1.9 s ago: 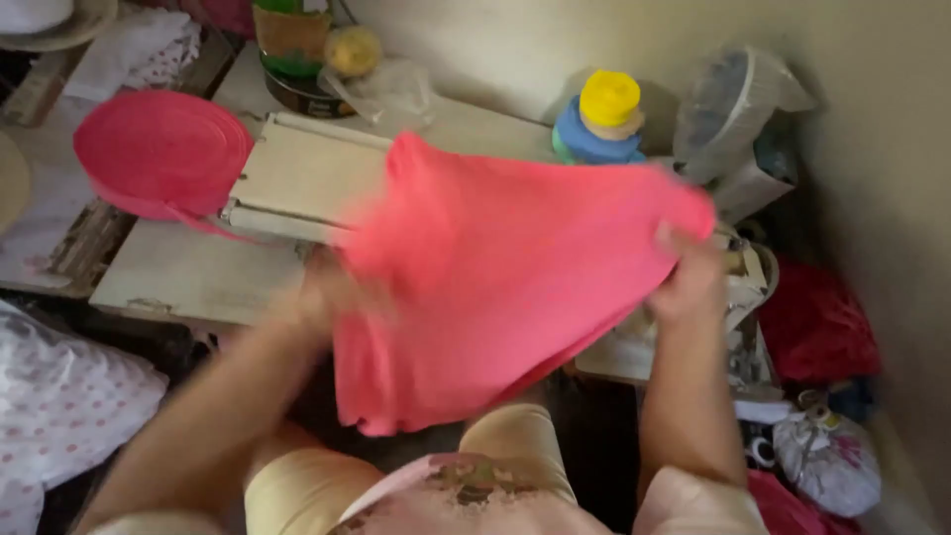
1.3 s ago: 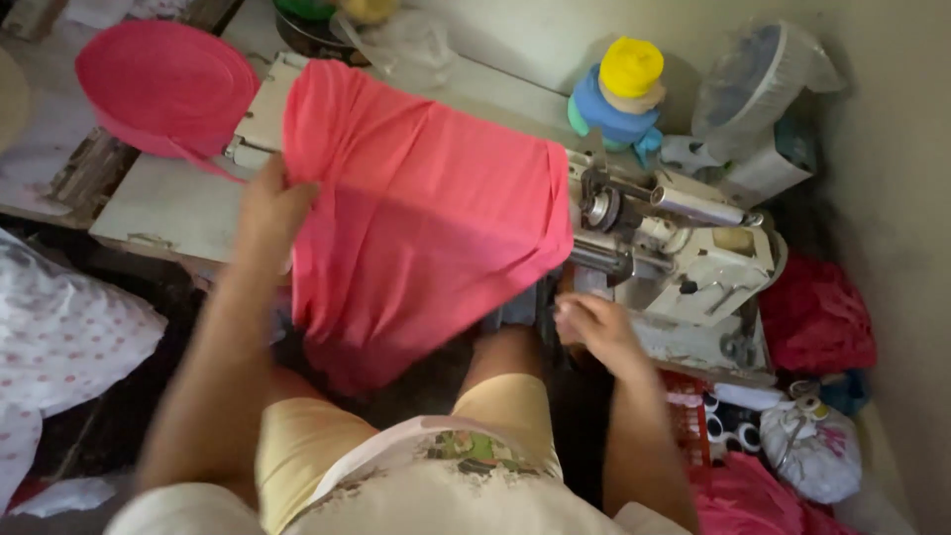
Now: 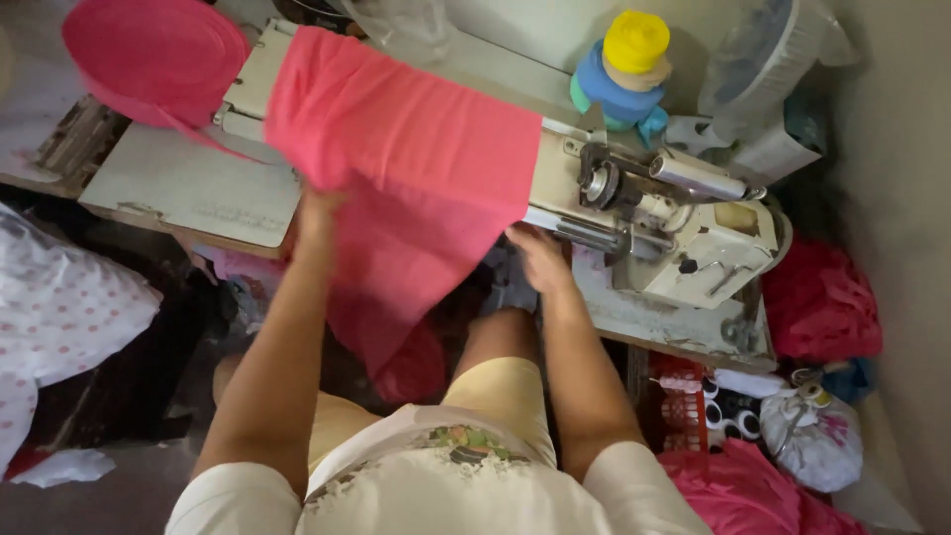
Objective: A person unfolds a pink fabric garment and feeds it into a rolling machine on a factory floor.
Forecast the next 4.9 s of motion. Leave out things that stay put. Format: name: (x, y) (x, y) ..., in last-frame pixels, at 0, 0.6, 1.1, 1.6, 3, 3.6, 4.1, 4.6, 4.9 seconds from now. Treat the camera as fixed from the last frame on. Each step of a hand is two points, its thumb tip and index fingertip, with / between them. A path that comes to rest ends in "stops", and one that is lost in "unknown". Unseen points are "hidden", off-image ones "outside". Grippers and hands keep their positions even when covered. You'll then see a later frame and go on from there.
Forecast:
pink fabric garment: (404, 193) (448, 211) (458, 209) (474, 227) (498, 237) stops
left hand: (333, 197)/(312, 175) (400, 269)/(379, 240) (408, 328)/(404, 313) (430, 410)/(422, 387) (462, 392)/(455, 406) (462, 378)/(458, 370) (443, 375)/(446, 377) (448, 368)/(443, 375) (450, 360)/(441, 366)
right hand: (501, 230)/(502, 215) (493, 276)/(496, 265) (533, 290)/(525, 283) (572, 321)/(562, 314) (586, 323)/(570, 296) (584, 320)/(575, 307) (584, 313)/(577, 296) (572, 322)/(566, 310) (576, 322)/(567, 310)

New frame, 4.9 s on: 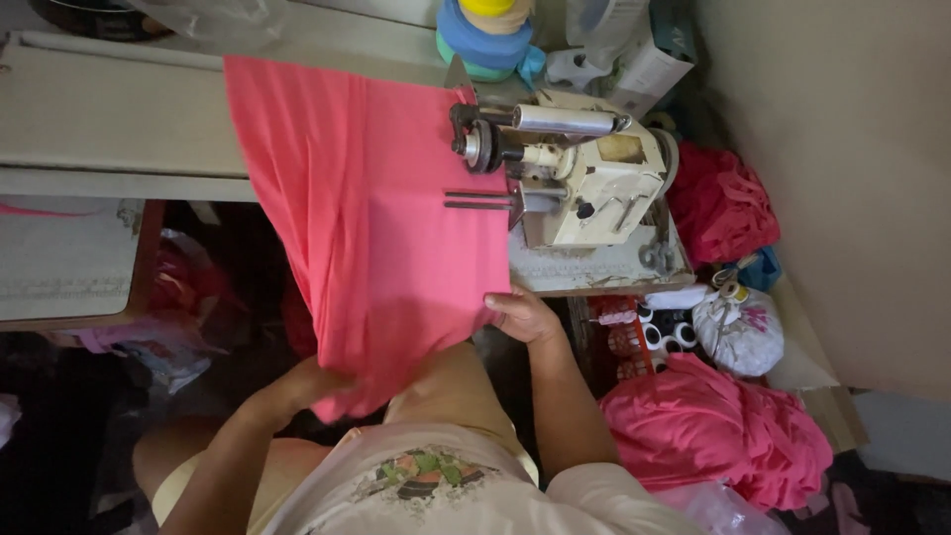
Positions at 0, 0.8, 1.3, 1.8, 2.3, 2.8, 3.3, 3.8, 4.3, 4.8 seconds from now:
pink fabric garment: (374, 223) (379, 215) (382, 203) (369, 187) (342, 139) (362, 146) (356, 147) (354, 148) (362, 105) (372, 91)
silver metal roller arm: (565, 119) (565, 119) (565, 119) (565, 119) (565, 119) (565, 119) (565, 119) (565, 119) (565, 119) (523, 33)
left hand: (358, 374)/(353, 382) (350, 344)/(353, 329) (335, 251)/(339, 234) (287, 182)/(270, 193) (425, 112)/(422, 98) (500, 101)/(483, 113) (493, 105)/(474, 108) (495, 95)/(479, 103) (516, 27)/(517, 16) outside
right hand: (484, 295)/(470, 286) (480, 296)/(468, 286) (477, 283)/(464, 273) (481, 259)/(466, 245) (620, 209)/(609, 203) (507, 115)/(508, 103) (512, 97)/(506, 102) (497, 87)/(487, 89) (552, 13)/outside (527, 39)/(529, 30)

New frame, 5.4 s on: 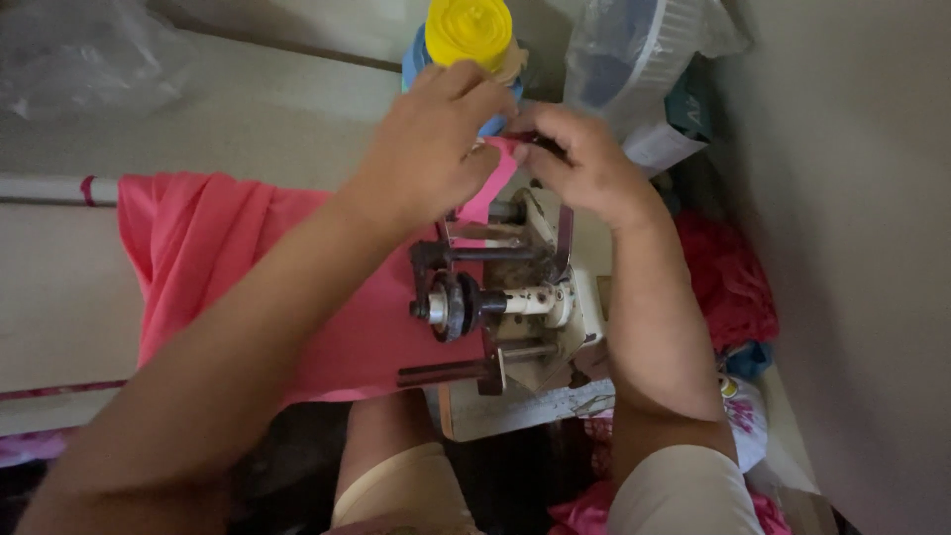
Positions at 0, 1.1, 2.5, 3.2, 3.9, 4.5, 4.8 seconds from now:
pink fabric garment: (297, 290) (294, 287) (282, 286) (310, 302) (321, 318) (329, 356) (330, 364)
silver metal roller arm: (513, 143) (506, 153) (481, 176) (477, 196) (483, 210) stops
left hand: (498, 155)/(504, 123) (493, 167)/(485, 67) (454, 190)/(470, 93) (459, 190)/(462, 96) (281, 455)/(264, 410) (273, 529)/(275, 501) (275, 529)/(263, 509)
right hand: (514, 155)/(505, 136) (509, 175)/(499, 122) (478, 190)/(471, 174) (468, 203)/(460, 192) (458, 407)/(471, 403) (468, 422)/(468, 421) (457, 440)/(453, 434)

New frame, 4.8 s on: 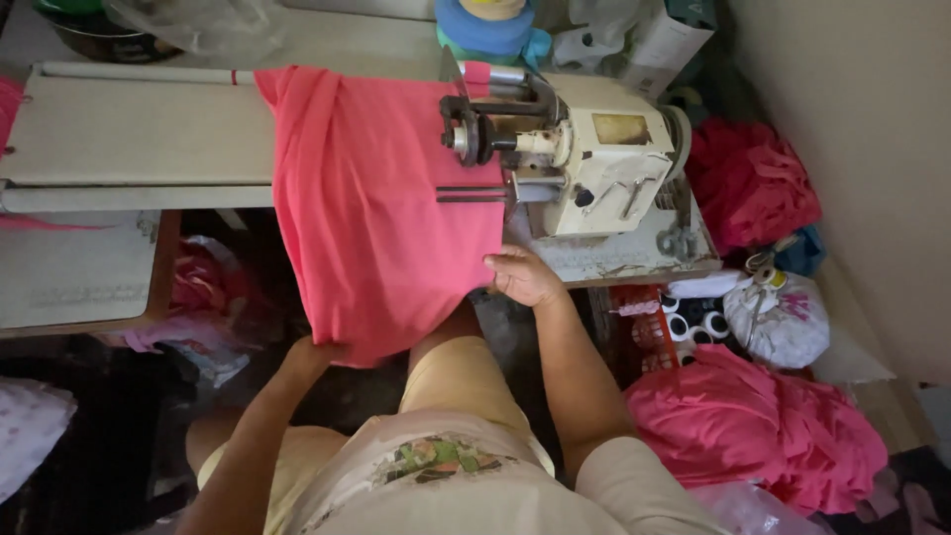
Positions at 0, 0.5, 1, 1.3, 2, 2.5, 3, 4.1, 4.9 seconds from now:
left hand: (354, 347)/(346, 345) (344, 343)/(337, 329) (343, 323)/(338, 320) (352, 329)/(347, 315) (350, 305)/(347, 299) (328, 288)/(320, 279) (331, 296)/(329, 276) (339, 267)/(332, 244) (339, 265)/(327, 246)
right hand: (486, 261)/(482, 253) (485, 261)/(483, 255) (489, 259)/(484, 256) (488, 259)/(484, 255) (484, 254)/(477, 243) (484, 254)/(479, 243) (490, 248)/(495, 239) (484, 249)/(486, 241) (480, 250)/(473, 236)

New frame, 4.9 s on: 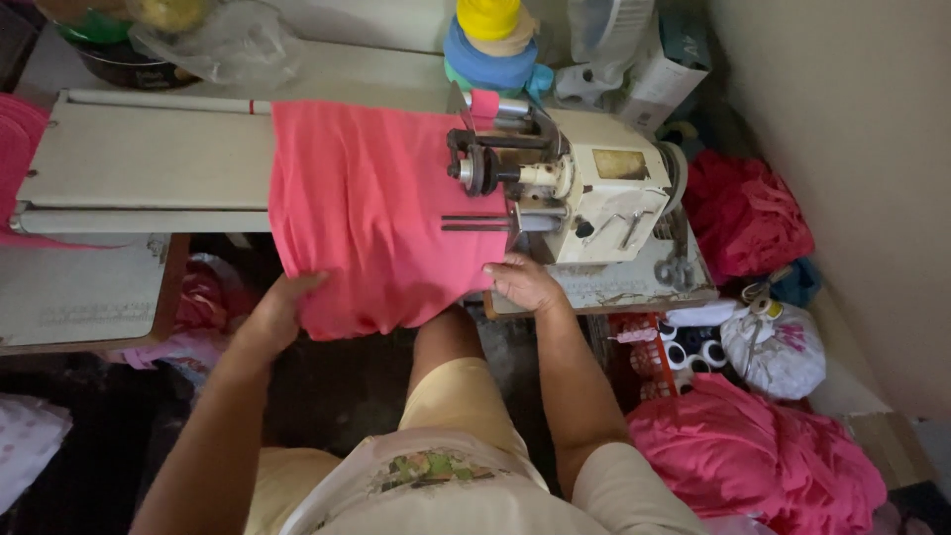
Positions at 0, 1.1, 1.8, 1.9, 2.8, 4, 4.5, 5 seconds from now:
left hand: (344, 280)/(332, 263) (295, 290)/(303, 273) (303, 275)/(303, 262) (307, 287)/(301, 276) (305, 266)/(305, 255) (308, 277)/(311, 272) (335, 312)/(331, 299) (331, 311)/(333, 291)
right hand: (481, 269)/(474, 256) (484, 266)/(480, 257) (487, 268)/(480, 260) (491, 270)/(485, 262) (487, 269)/(480, 259) (489, 265)/(489, 263) (495, 260)/(500, 257) (486, 260)/(488, 257)

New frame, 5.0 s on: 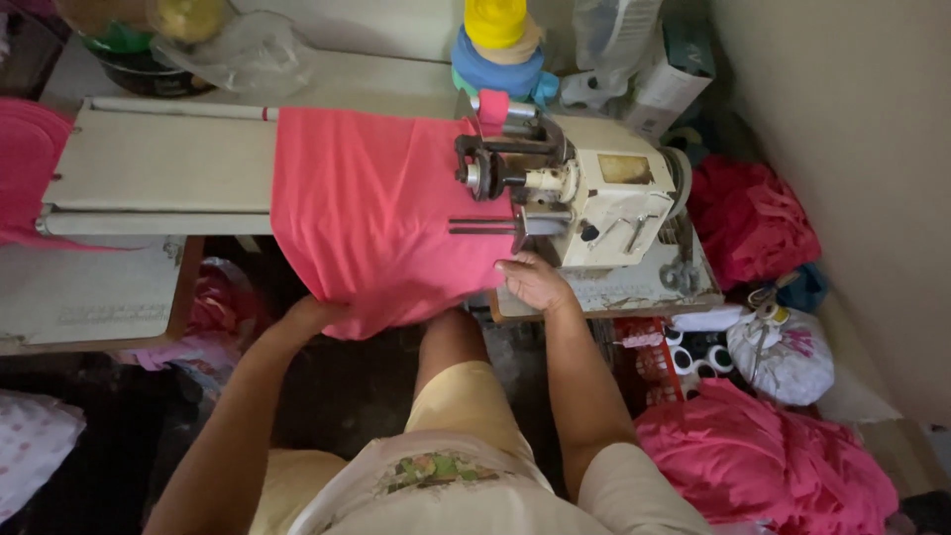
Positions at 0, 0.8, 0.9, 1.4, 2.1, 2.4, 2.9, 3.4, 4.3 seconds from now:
left hand: (338, 313)/(339, 294) (328, 284)/(328, 279) (335, 272)/(333, 265) (340, 287)/(344, 281) (336, 288)/(344, 274) (340, 280)/(332, 269) (333, 281)/(332, 270) (336, 300)/(330, 289) (337, 288)/(347, 277)

